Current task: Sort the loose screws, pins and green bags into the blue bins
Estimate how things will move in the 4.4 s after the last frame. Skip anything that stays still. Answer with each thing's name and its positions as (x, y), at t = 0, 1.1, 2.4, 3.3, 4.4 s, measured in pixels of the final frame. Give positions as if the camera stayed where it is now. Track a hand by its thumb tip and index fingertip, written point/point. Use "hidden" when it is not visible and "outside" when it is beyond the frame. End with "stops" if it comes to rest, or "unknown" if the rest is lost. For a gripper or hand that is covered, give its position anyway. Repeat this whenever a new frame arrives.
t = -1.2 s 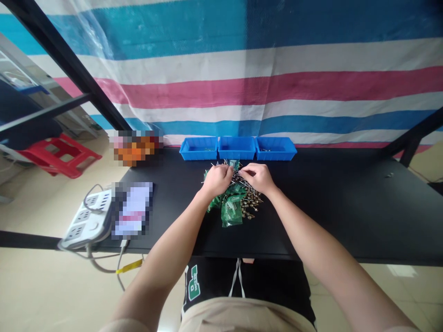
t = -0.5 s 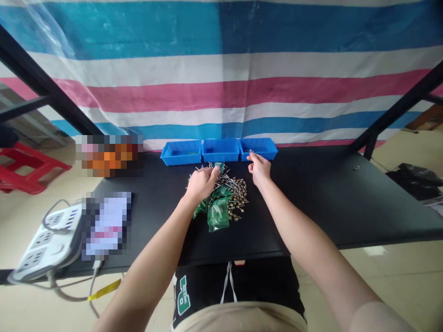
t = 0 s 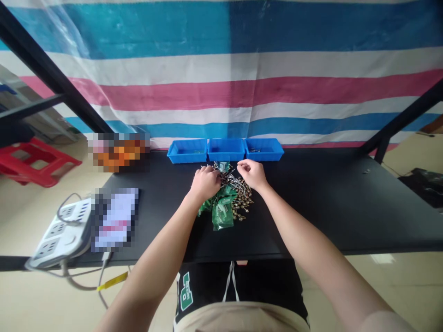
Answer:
silver metal pin: hidden hidden (227, 174) (241, 152) hidden
left hand: (218, 177)/(219, 177) (218, 175)/(220, 175) (226, 170)/(222, 170) (225, 171)/(222, 170) (224, 175)/(223, 174)
right hand: (238, 166)/(237, 166) (227, 178)/(225, 177) (227, 177)/(226, 182) (241, 159)/(239, 162) (254, 152)/(250, 156)

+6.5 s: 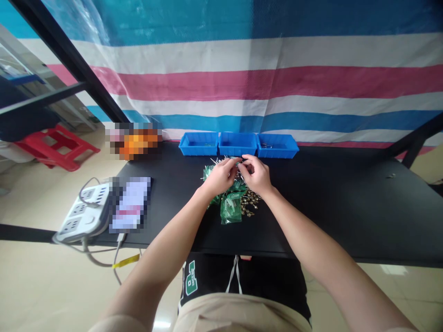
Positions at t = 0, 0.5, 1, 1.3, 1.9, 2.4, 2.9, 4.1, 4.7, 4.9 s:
silver metal pin: hidden (237, 167) (255, 148) hidden hidden hidden hidden hidden hidden hidden
left hand: (235, 168)/(242, 160) (236, 164)/(234, 159) (234, 162)/(229, 152) (235, 165)/(232, 163) (233, 168)/(233, 167) (227, 174)/(235, 171) (228, 174)/(235, 172) (230, 174)/(235, 175) stops
right hand: (240, 165)/(239, 158) (238, 169)/(236, 173) (254, 153)/(252, 158) unknown

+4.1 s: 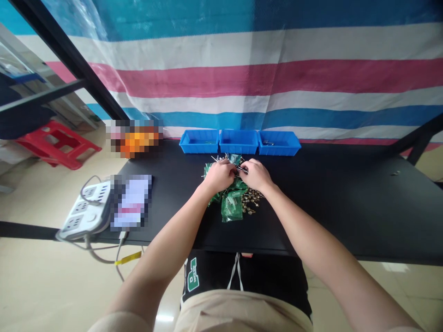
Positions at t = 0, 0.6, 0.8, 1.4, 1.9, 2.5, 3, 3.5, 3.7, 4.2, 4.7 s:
silver metal pin: hidden hidden hidden hidden hidden (237, 166) (239, 163) (265, 140) (279, 142) hidden hidden
left hand: (230, 172)/(236, 173) (232, 172)/(236, 171) (234, 172)/(237, 171) (236, 169)/(237, 163) (233, 162)/(233, 166) (232, 157)/(229, 168) (229, 155)/(231, 157) (229, 157)/(229, 155) (231, 160)/(231, 157) (233, 163)/(233, 162) (233, 171)/(234, 168)
right hand: (240, 170)/(240, 169) (241, 172)/(239, 170) (241, 172)/(240, 168) (243, 167)/(238, 166) (239, 164)/(238, 166) (239, 164)/(239, 167) (242, 163)/(241, 166) (266, 145)/(267, 149) (277, 145)/(279, 148) (263, 149)/(262, 152) (237, 172)/(237, 169)

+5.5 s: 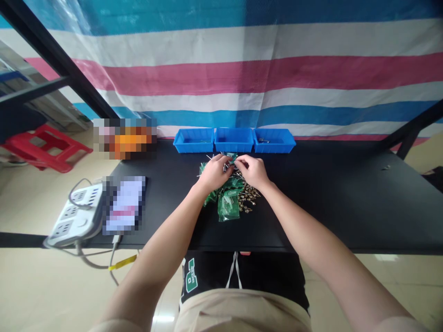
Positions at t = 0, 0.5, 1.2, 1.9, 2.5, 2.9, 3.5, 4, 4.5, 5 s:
left hand: (232, 166)/(233, 161) (234, 167)/(237, 159) (229, 165)/(234, 161) (225, 163)/(230, 159) (224, 159)/(225, 149) (224, 159)/(225, 151) (224, 161)/(225, 155) (225, 168)/(223, 164) (226, 168)/(224, 164) (232, 164)/(234, 162)
right hand: (235, 162)/(234, 163) (232, 162)/(236, 165) (234, 163)/(230, 158) (231, 169)/(223, 156) (234, 162)/(233, 146) (233, 161)/(239, 142) (236, 158)/(241, 143) (233, 170)/(234, 166) (236, 166)/(236, 170) (236, 160)/(236, 165)

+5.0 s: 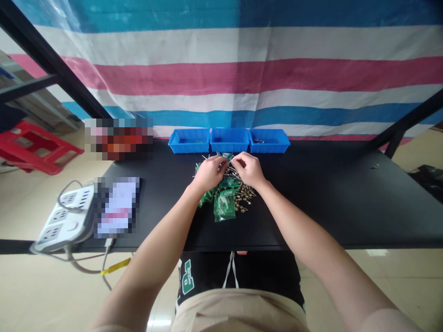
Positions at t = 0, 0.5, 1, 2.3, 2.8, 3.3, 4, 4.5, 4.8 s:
silver metal pin: (229, 161) (229, 162) (246, 143) hidden hidden hidden hidden hidden hidden
left hand: (227, 164)/(230, 163) (228, 161)/(226, 157) (224, 160)/(223, 153) (225, 163)/(225, 159) (229, 172)/(230, 171) (227, 172)/(229, 170) (225, 170)/(230, 165) (229, 166)/(230, 166) (229, 168)/(229, 170)
right hand: (232, 160)/(232, 165) (232, 165)/(233, 170) (248, 146)/(248, 151) (237, 158)/(237, 151) (231, 171)/(229, 168) (231, 169)/(229, 170) (233, 166)/(228, 165) (231, 163)/(227, 161) (230, 162)/(230, 160)

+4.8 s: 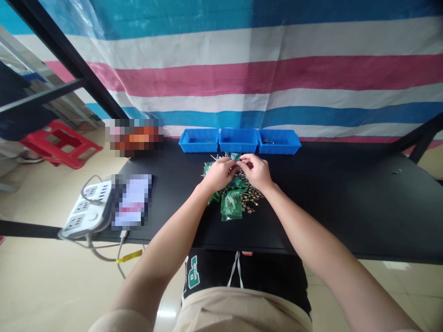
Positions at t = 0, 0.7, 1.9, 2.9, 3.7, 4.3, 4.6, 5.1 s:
silver metal pin: hidden hidden (236, 161) (255, 145) hidden hidden hidden hidden
left hand: (238, 167)/(237, 170) (233, 170)/(240, 157) (236, 159)/(233, 162) (230, 157)/(230, 156) (231, 162)/(231, 157) (231, 169)/(234, 166) stops
right hand: (238, 161)/(238, 160) (240, 164)/(237, 155) (238, 164)/(237, 168) (257, 146)/(257, 153) (261, 147)/(260, 146) (237, 173)/(237, 170) (238, 172)/(237, 171) (239, 170)/(239, 173)

